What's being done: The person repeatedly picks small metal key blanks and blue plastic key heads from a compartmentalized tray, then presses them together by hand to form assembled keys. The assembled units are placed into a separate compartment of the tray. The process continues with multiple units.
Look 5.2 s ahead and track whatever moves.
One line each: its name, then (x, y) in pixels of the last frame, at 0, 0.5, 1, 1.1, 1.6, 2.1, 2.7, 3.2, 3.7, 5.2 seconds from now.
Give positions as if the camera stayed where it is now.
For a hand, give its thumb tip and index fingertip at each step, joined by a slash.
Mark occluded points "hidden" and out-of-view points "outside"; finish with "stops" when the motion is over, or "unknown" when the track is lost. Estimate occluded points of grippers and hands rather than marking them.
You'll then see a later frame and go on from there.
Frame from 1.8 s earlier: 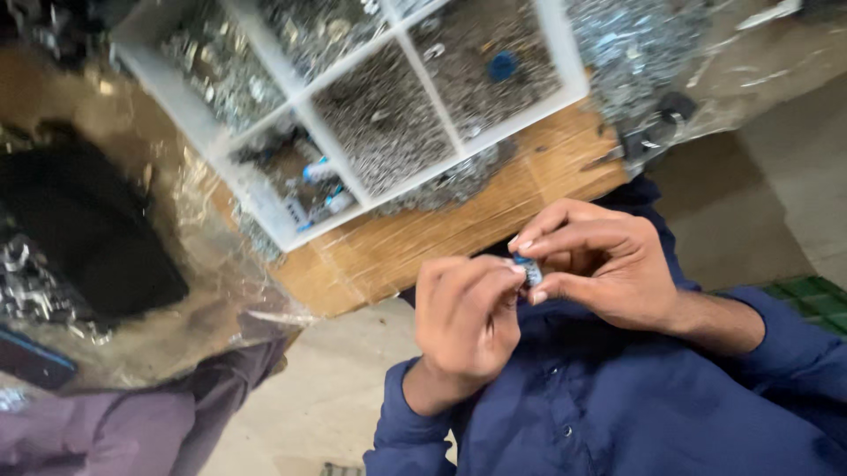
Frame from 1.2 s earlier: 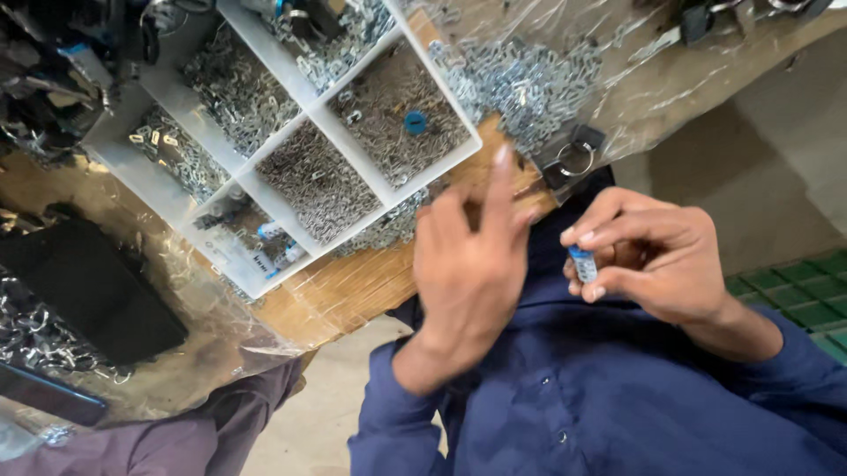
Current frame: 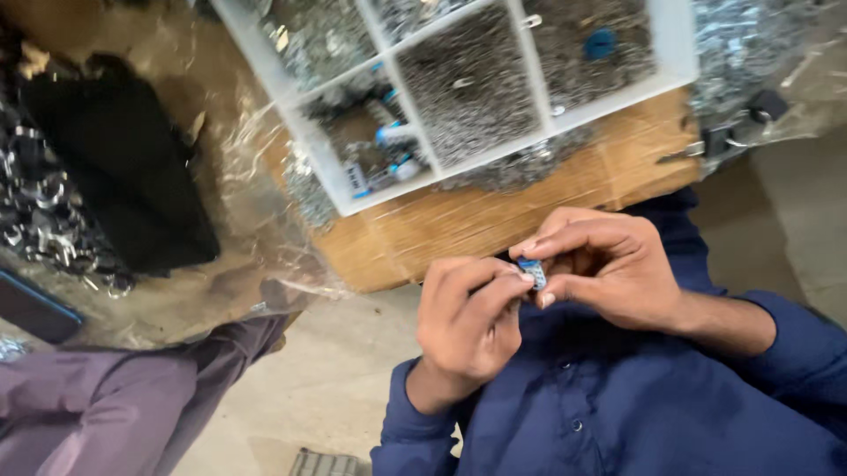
grey lock cylinder with blue cap: (532, 272) (507, 290) (535, 271) (542, 275) (586, 288) (682, 262) (622, 260) (570, 269) (509, 298) (551, 262)
left hand: (517, 286)/(523, 278) (428, 265)/(376, 237) (488, 284)/(484, 281) (514, 287)/(521, 278) (558, 303)/(582, 285) (668, 171)/(655, 93) (516, 229)/(521, 216) (575, 274)/(561, 267) (457, 286)/(447, 282) (548, 283)/(542, 279)
right hand: (547, 293)/(535, 258) (519, 309)/(499, 277) (547, 290)/(535, 254) (554, 290)/(542, 255) (592, 311)/(582, 280) (677, 280)/(689, 239) (627, 282)/(628, 238) (581, 283)/(574, 252) (531, 316)/(506, 285) (563, 281)/(553, 245)

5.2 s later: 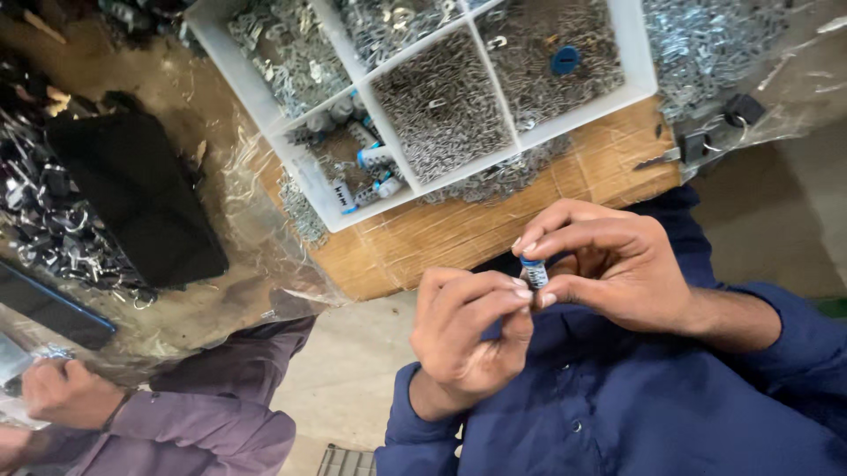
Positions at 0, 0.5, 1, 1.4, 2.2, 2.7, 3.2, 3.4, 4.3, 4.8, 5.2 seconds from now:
grey lock cylinder with blue cap: (533, 272) (584, 298) (797, 200) (514, 272) hidden hidden hidden hidden hidden hidden hidden
grey lock cylinder with blue cap: (376, 156) (376, 156) (376, 156) (376, 156) (451, 108) (503, 74) (487, 86) (486, 99) (491, 80) (491, 96) (496, 74)
black-headed keys on a ring: (715, 132) (715, 132) (567, 283) (444, 325) hidden hidden hidden hidden hidden hidden hidden
left hand: (526, 295)/(517, 292) (588, 312)/(574, 279) (612, 273)/(598, 223) (475, 309)/(444, 306) (53, 327)/outside (446, 120)/(435, 114) (456, 112)/(440, 97) (462, 109)/(444, 95) (463, 108)/(459, 88) (475, 119)/(463, 108) (476, 102)/(470, 85)
right hand: (547, 291)/(534, 255) (604, 318)/(590, 279) (794, 204)/(783, 190) (526, 277)/(509, 267) (378, 180)/(339, 158) (513, 104)/(502, 38) (508, 111)/(491, 56) (507, 115)/(492, 69) (512, 107)/(495, 48) (511, 108)/(498, 73) (509, 104)/(493, 38)

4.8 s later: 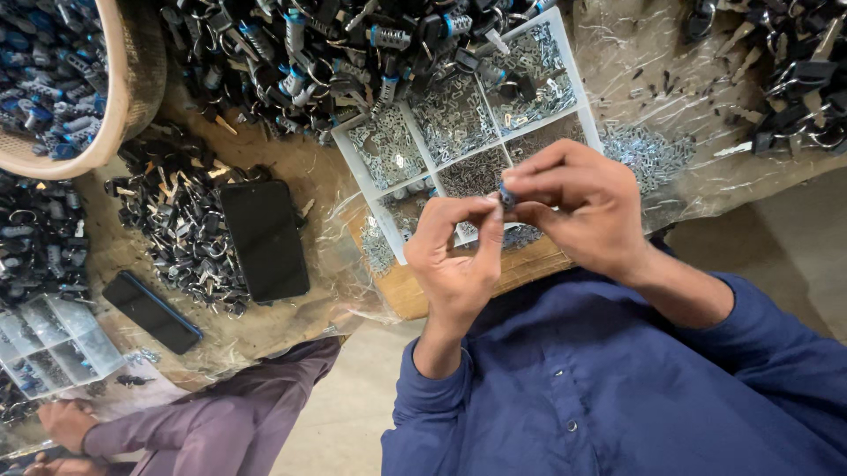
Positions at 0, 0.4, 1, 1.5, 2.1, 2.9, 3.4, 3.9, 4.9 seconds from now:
grey lock cylinder with blue cap: (506, 198) (509, 184) (507, 191) (504, 210) (512, 195) (509, 192) (499, 204) (511, 175) (513, 195)
left hand: (495, 212)/(488, 206) (495, 200)/(491, 191) (494, 207)/(483, 203) (496, 223)/(478, 218) (501, 213)/(487, 203) (503, 209)/(494, 199) (495, 210)/(485, 202) (495, 193)/(489, 186) (499, 214)/(491, 202)
right hand: (519, 205)/(511, 185) (517, 202)/(507, 163) (516, 207)/(512, 175) (521, 219)/(511, 202) (527, 212)/(515, 180) (519, 203)/(514, 180) (520, 208)/(504, 191) (522, 188)/(517, 159) (523, 199)/(520, 180)

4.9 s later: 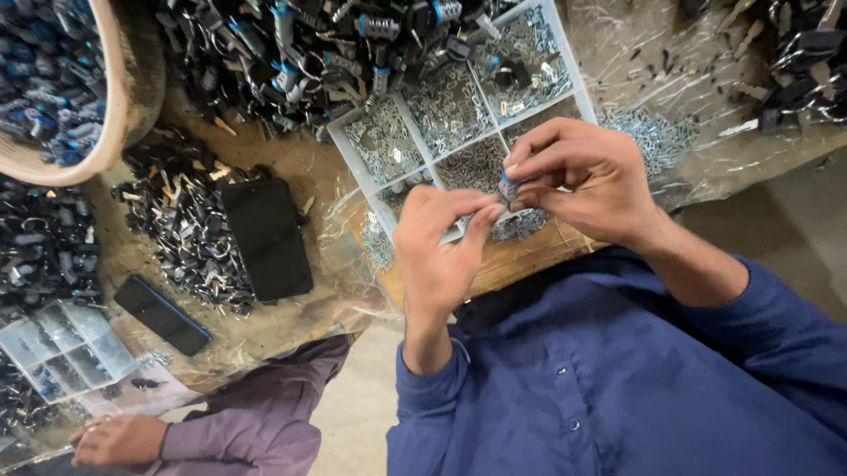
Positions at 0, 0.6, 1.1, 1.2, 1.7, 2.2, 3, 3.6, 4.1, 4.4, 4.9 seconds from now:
grey lock cylinder with blue cap: (508, 188) (665, 265) (657, 290) (649, 293) (623, 296) (675, 273) (704, 246) (678, 288) (654, 302) (613, 300) (594, 323)
black-headed keys on a ring: hidden hidden hidden hidden hidden (562, 354) (656, 215) stops
left hand: (492, 207)/(483, 196) (609, 215)/(631, 187) unknown
right hand: (518, 192)/(514, 172) (664, 276)/(679, 252) (659, 304)/(669, 282) (653, 305)/(659, 284) (625, 313)/(632, 292) (673, 287)/(690, 266) (691, 260)/(723, 231) (664, 306)/(688, 271) (647, 316)/(659, 289) (615, 318)/(617, 285) (592, 342)/(586, 311)

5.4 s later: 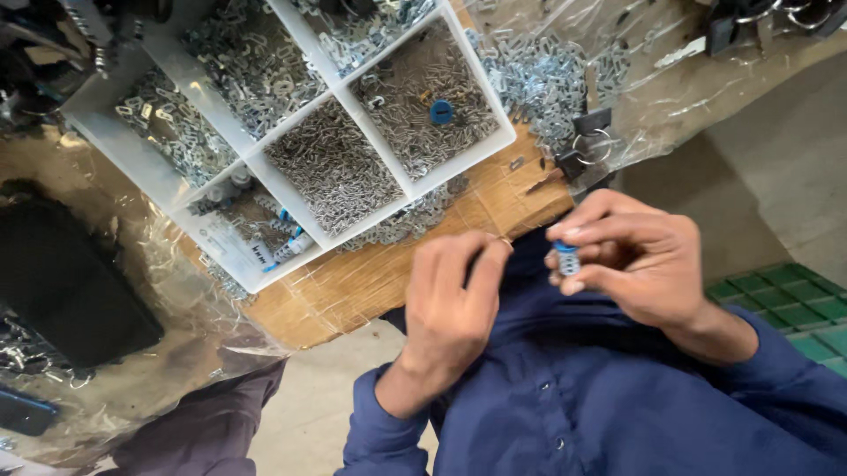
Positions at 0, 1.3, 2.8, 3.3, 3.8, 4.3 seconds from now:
grey lock cylinder with blue cap: (566, 258) (445, 344) (485, 355) (511, 292) (489, 302) (482, 306)
left hand: (496, 267)/(504, 238) (322, 312)/(266, 298) (486, 346)/(460, 331) (451, 295)/(424, 268) (389, 310)/(386, 311) (389, 304)/(376, 310)
right hand: (569, 275)/(568, 238) (463, 351)/(440, 335) (503, 362)/(478, 338) (521, 304)/(507, 276) (502, 313)/(487, 289) (492, 320)/(475, 289)

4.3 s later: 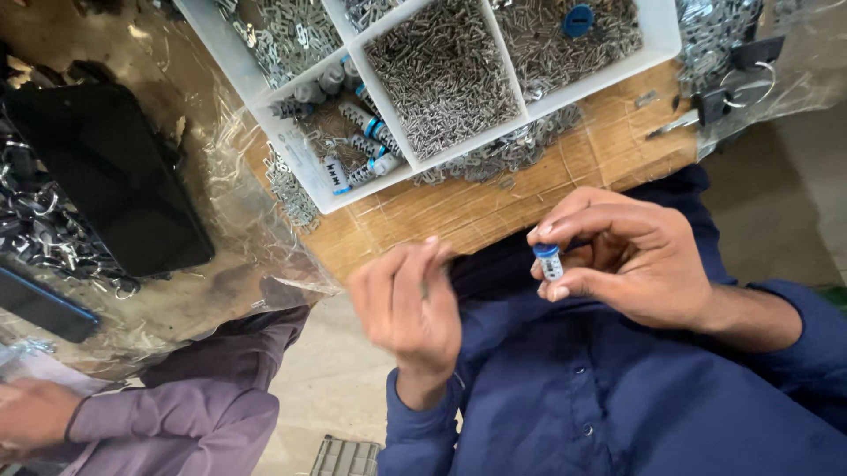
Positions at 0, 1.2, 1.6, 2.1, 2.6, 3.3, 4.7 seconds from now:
grey lock cylinder with blue cap: (549, 262) (560, 248) (560, 251) (587, 254) (583, 236) (647, 242) (595, 258)
left hand: (446, 241)/(433, 243) (527, 254)/(527, 252) (542, 266)/(554, 258) (513, 232)/(494, 199) (558, 262)/(552, 255) (611, 215)/(609, 174) (641, 273)/(616, 226)
right hand: (556, 279)/(546, 241) (570, 269)/(564, 226) (567, 271)/(561, 233) (594, 273)/(589, 235) (593, 259)/(593, 215) (641, 261)/(652, 216) (606, 288)/(605, 250)

